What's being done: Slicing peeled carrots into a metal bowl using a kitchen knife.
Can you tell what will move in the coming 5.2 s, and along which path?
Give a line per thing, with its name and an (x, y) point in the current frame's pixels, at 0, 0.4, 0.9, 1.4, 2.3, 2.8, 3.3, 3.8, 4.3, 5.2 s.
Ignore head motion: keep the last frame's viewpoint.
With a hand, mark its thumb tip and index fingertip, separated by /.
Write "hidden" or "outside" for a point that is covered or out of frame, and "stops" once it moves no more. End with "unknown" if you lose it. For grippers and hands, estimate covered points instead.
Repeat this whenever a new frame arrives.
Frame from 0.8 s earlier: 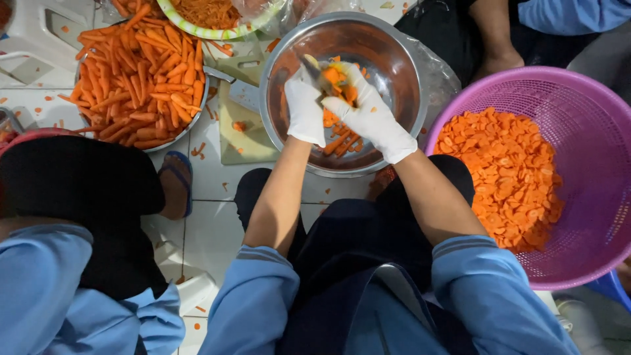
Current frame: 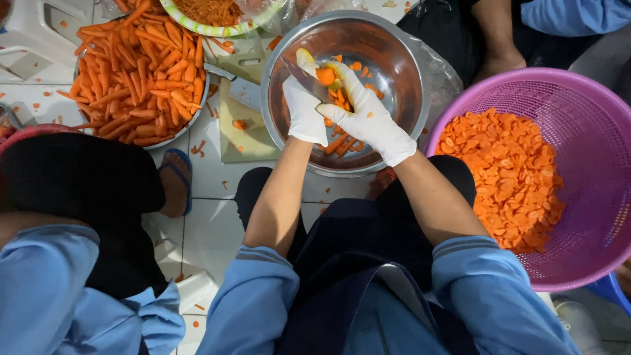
kitchen knife: (314, 86) (315, 85) (319, 74) (338, 77) (318, 79) (317, 82) (317, 84) (334, 66) (321, 77) (314, 89)
peeled carrot piece: (325, 76) (328, 75) (334, 79) (340, 78) (331, 78) (329, 74) (331, 78) (336, 75) (329, 75) (326, 81)
left hand: (310, 71)/(320, 67) (309, 73)/(319, 66) (312, 74)/(322, 66) (318, 77)/(325, 68) (313, 80)/(323, 72) (315, 79)/(324, 72) (320, 78)/(329, 72) (323, 76)/(333, 77) (315, 72)/(328, 74) (309, 73)/(323, 78)
right hand: (321, 113)/(330, 67) (323, 113)/(331, 64) (326, 103)/(329, 70) (332, 87)/(331, 76) (326, 107)/(328, 72) (326, 109)/(333, 64) (324, 112)/(330, 69) (335, 91)/(337, 71) (326, 104)/(330, 66) (322, 115)/(326, 70)

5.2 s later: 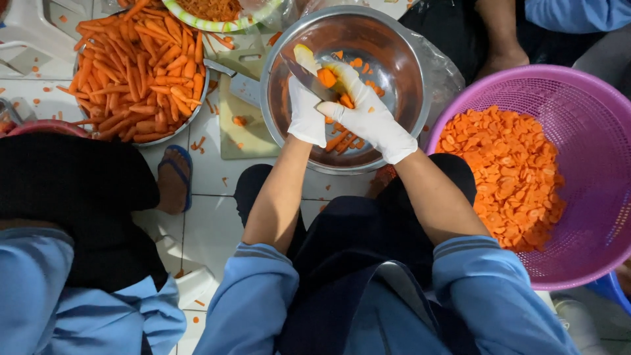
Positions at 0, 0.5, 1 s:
kitchen knife: (314, 85) (327, 59) (357, 46)
peeled carrot piece: (326, 77) (340, 75) (348, 71)
left hand: (309, 69)/(323, 74) (315, 65)/(330, 72) (337, 66)/(341, 60)
right hand: (321, 112)/(326, 65) (331, 90)/(331, 67) (356, 61)/(351, 49)

